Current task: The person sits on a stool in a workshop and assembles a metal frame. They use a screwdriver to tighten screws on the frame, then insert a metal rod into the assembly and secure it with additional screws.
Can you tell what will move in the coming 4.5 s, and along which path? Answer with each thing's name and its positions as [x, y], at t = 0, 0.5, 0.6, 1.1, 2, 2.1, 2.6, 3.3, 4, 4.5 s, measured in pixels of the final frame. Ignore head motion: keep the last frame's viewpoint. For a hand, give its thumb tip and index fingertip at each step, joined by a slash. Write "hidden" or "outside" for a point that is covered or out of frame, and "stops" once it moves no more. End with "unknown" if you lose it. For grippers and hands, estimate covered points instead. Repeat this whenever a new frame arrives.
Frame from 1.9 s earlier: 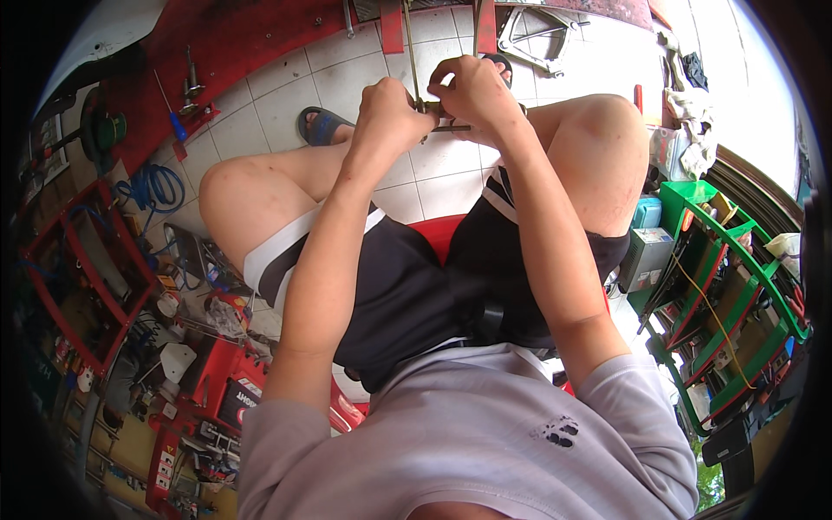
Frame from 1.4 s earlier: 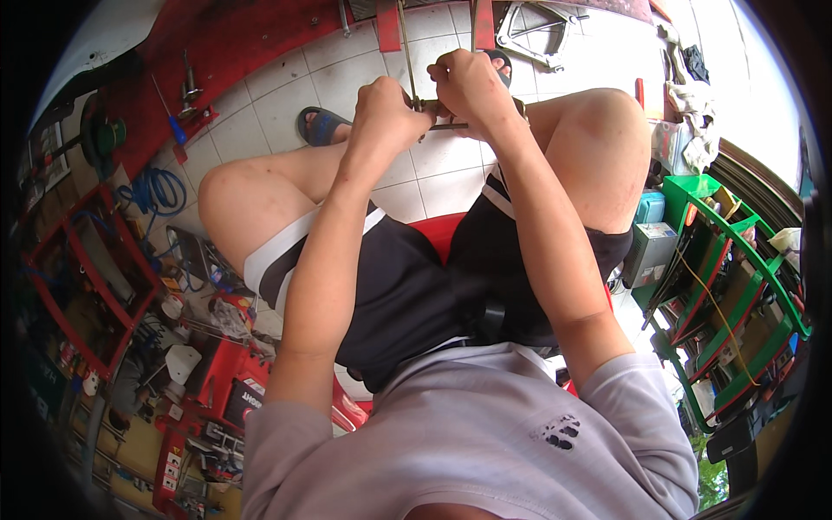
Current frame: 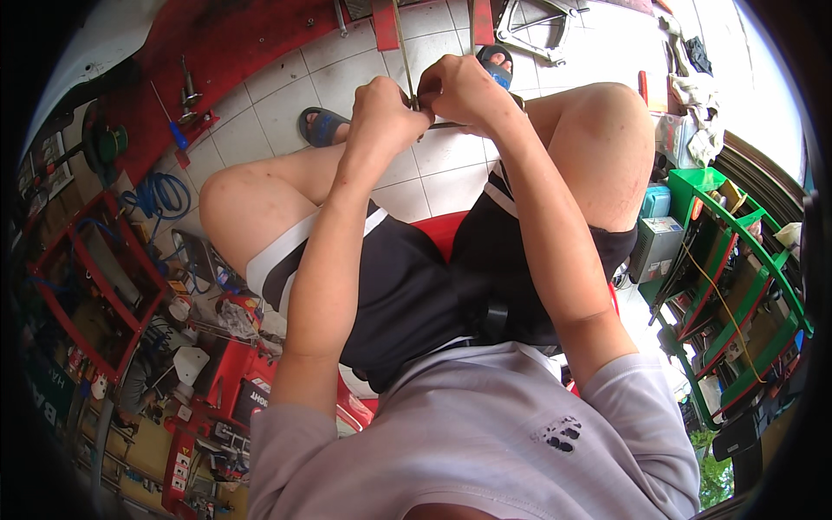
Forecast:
brass-coloured metal bracket frame with cross rods: [437, 118] [432, 119] [433, 119] [440, 121] [459, 109] [457, 110] [463, 114] [437, 113] [444, 114] [446, 114]
left hand: [425, 118]/[409, 125] [420, 120]/[405, 123] [419, 121]/[405, 122] [417, 115]/[403, 120] [417, 110]/[401, 124] [411, 109]/[397, 116] [418, 99]/[401, 118] [385, 52]/[394, 82] [417, 61]/[387, 46] [420, 63]/[391, 49]
right hand: [436, 102]/[426, 93] [436, 100]/[427, 93] [435, 100]/[427, 93] [432, 102]/[426, 93] [490, 99]/[478, 92] [484, 105]/[469, 94] [475, 116]/[486, 107] [493, 128]/[470, 110] [489, 125]/[479, 115] [498, 129]/[471, 108]

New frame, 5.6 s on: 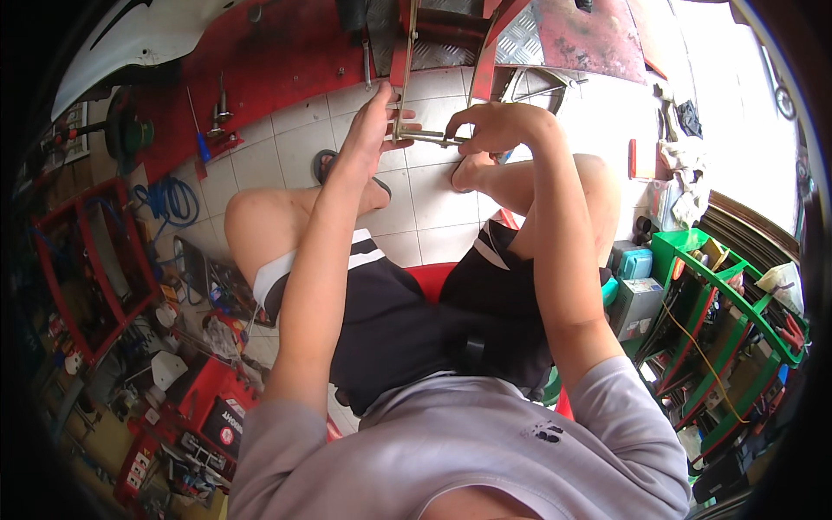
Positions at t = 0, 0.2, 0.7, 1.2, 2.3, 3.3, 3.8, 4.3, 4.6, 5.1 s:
brass-coloured metal bracket frame with cross rods: [435, 136] [434, 136] [439, 137] [440, 138] [450, 141] [451, 138] [456, 139] [457, 143] [458, 145] [449, 147]
left hand: [385, 82]/[402, 98] [400, 87]/[404, 101] [400, 80]/[410, 96] [393, 84]/[407, 96] [445, 118]/[413, 98] [385, 114]/[407, 116] [439, 125]/[449, 135] [442, 126]/[451, 139] [443, 127]/[450, 139] [436, 124]/[449, 130]
right hand: [469, 151]/[454, 136] [471, 152]/[455, 133] [483, 143]/[471, 128] [494, 146]/[470, 125] [492, 124]/[492, 132] [486, 125]/[485, 130] [487, 126]/[488, 131] [486, 133]/[489, 137] [488, 131]/[494, 138] [395, 102]/[391, 98]

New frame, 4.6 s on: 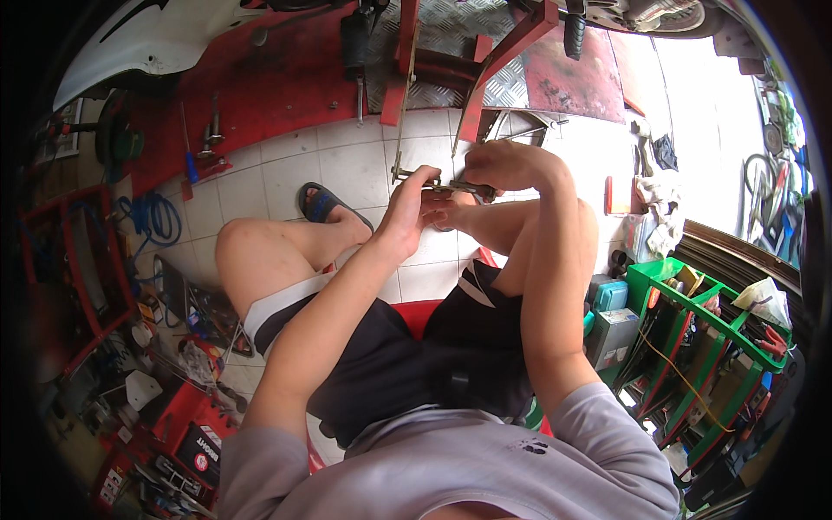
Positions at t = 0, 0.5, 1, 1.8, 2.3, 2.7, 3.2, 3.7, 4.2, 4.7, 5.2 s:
brass-coloured metal bracket frame with cross rods: [446, 187] [436, 188] [417, 169] [453, 186] [452, 188] [449, 186] [444, 187] [449, 193] [446, 189] [439, 185] [438, 182]
left hand: [433, 169]/[438, 181] [426, 165]/[436, 172] [407, 154]/[416, 166] [439, 167]/[443, 175] [443, 171]/[450, 180] [438, 172]/[447, 180] [430, 172]/[438, 179] [433, 173]/[447, 178] [429, 171]/[443, 178] [429, 178]/[438, 178] [426, 181]/[432, 175]
right hand: [475, 174]/[479, 181] [391, 143]/[387, 139] [84, 219]/[88, 199] [484, 134]/[472, 124] [471, 161]/[462, 150] [466, 167]/[475, 177] [482, 169]/[483, 177] [490, 170]/[488, 177] [490, 165]/[487, 173] [485, 166]/[487, 175] [482, 165]/[481, 175]

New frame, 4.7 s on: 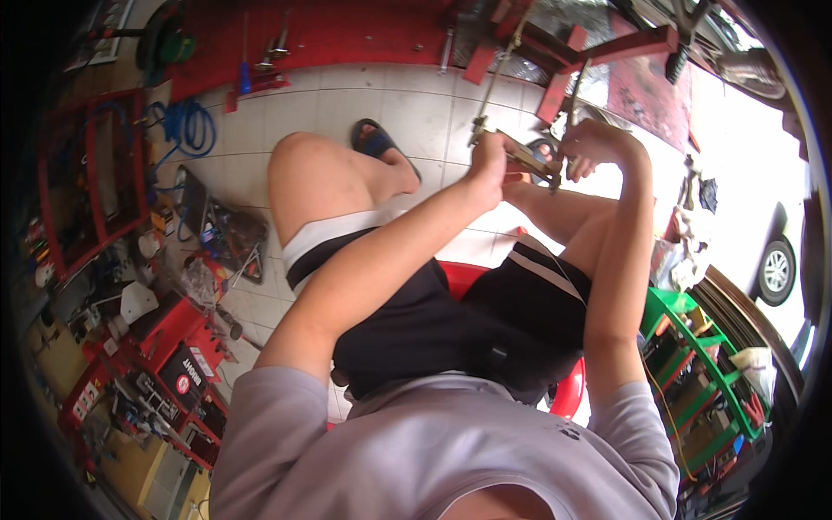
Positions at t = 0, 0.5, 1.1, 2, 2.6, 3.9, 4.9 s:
brass-coloured metal bracket frame with cross rods: [520, 155] [520, 151] [527, 156] [520, 151] [506, 135] [504, 140] [545, 136]
curved brass-coloured metal link arm: [576, 94] [575, 97] [573, 94] [576, 97] [601, 90] [573, 141] [591, 95]
left hand: [513, 144]/[520, 147] [509, 147]/[515, 143] [523, 149]/[531, 148] [524, 166]/[533, 157] [503, 134]/[511, 125] [515, 154]/[504, 129] [554, 166]/[543, 123]
right hand: [565, 150]/[562, 160] [564, 149]/[558, 158] [562, 155]/[556, 155] [567, 151]/[557, 155] [575, 154]/[557, 155] [601, 154]/[565, 160] [581, 163]/[560, 154]

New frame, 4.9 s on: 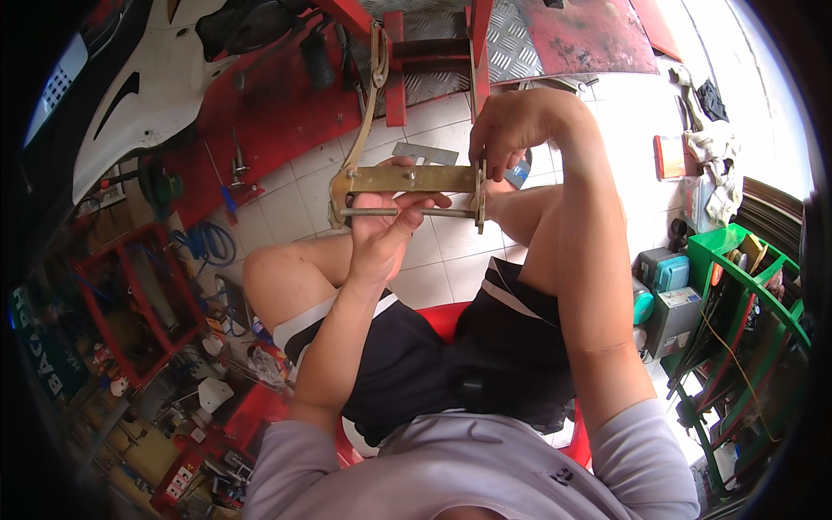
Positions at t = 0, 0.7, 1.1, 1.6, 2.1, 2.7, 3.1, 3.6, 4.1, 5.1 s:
brass-coloured metal bracket frame with cross rods: [410, 179] [420, 181] [433, 187] [437, 166] [435, 158] [445, 155] [452, 156] [461, 158] [453, 157] [448, 157]
curved brass-coloured metal link arm: [473, 86] [468, 84] [472, 99] [472, 86] [477, 90] [478, 110] [485, 115] [494, 120] [484, 120] [480, 122]
left hand: [422, 208]/[413, 161] [438, 210]/[427, 165] [439, 200]/[435, 172] [419, 160]/[434, 154] [435, 175]/[437, 180] [479, 69]/[466, 42] [483, 70]/[470, 40] [484, 71]/[475, 32] [480, 73]/[471, 34] [474, 66]/[473, 44]
right hand: [496, 167]/[478, 166] [506, 141]/[482, 144] [518, 141]/[498, 143] [477, 169]/[487, 175] [490, 176]/[494, 177] [513, 49]/[511, 54] [492, 35]/[490, 37] [497, 35]/[495, 32] [487, 33]/[487, 34] [486, 32]/[481, 40]

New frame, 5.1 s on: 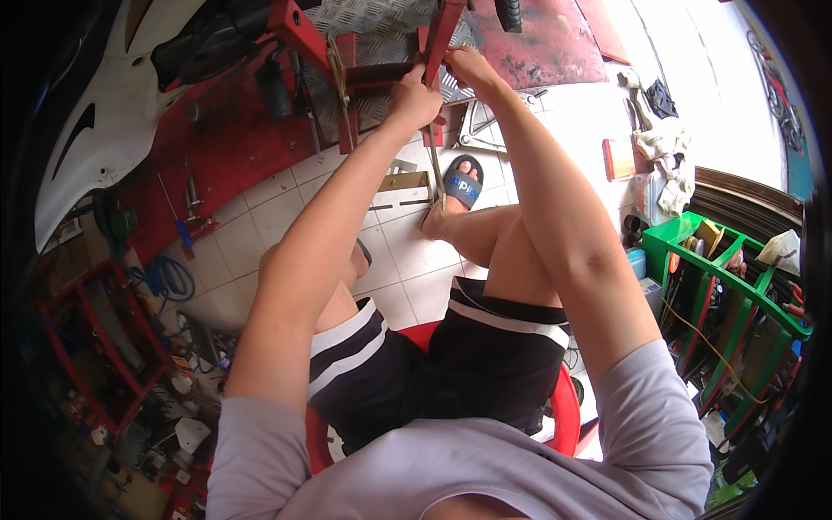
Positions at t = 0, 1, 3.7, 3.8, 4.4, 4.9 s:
small steel wrench: hidden hidden [503, 79] [494, 65] [455, 61] [465, 65]
right hand: [439, 54]/[433, 61] [438, 52]/[430, 57] [525, 84]/[508, 77] [509, 76]/[496, 66] [453, 65]/[455, 66] [473, 76]/[477, 96]

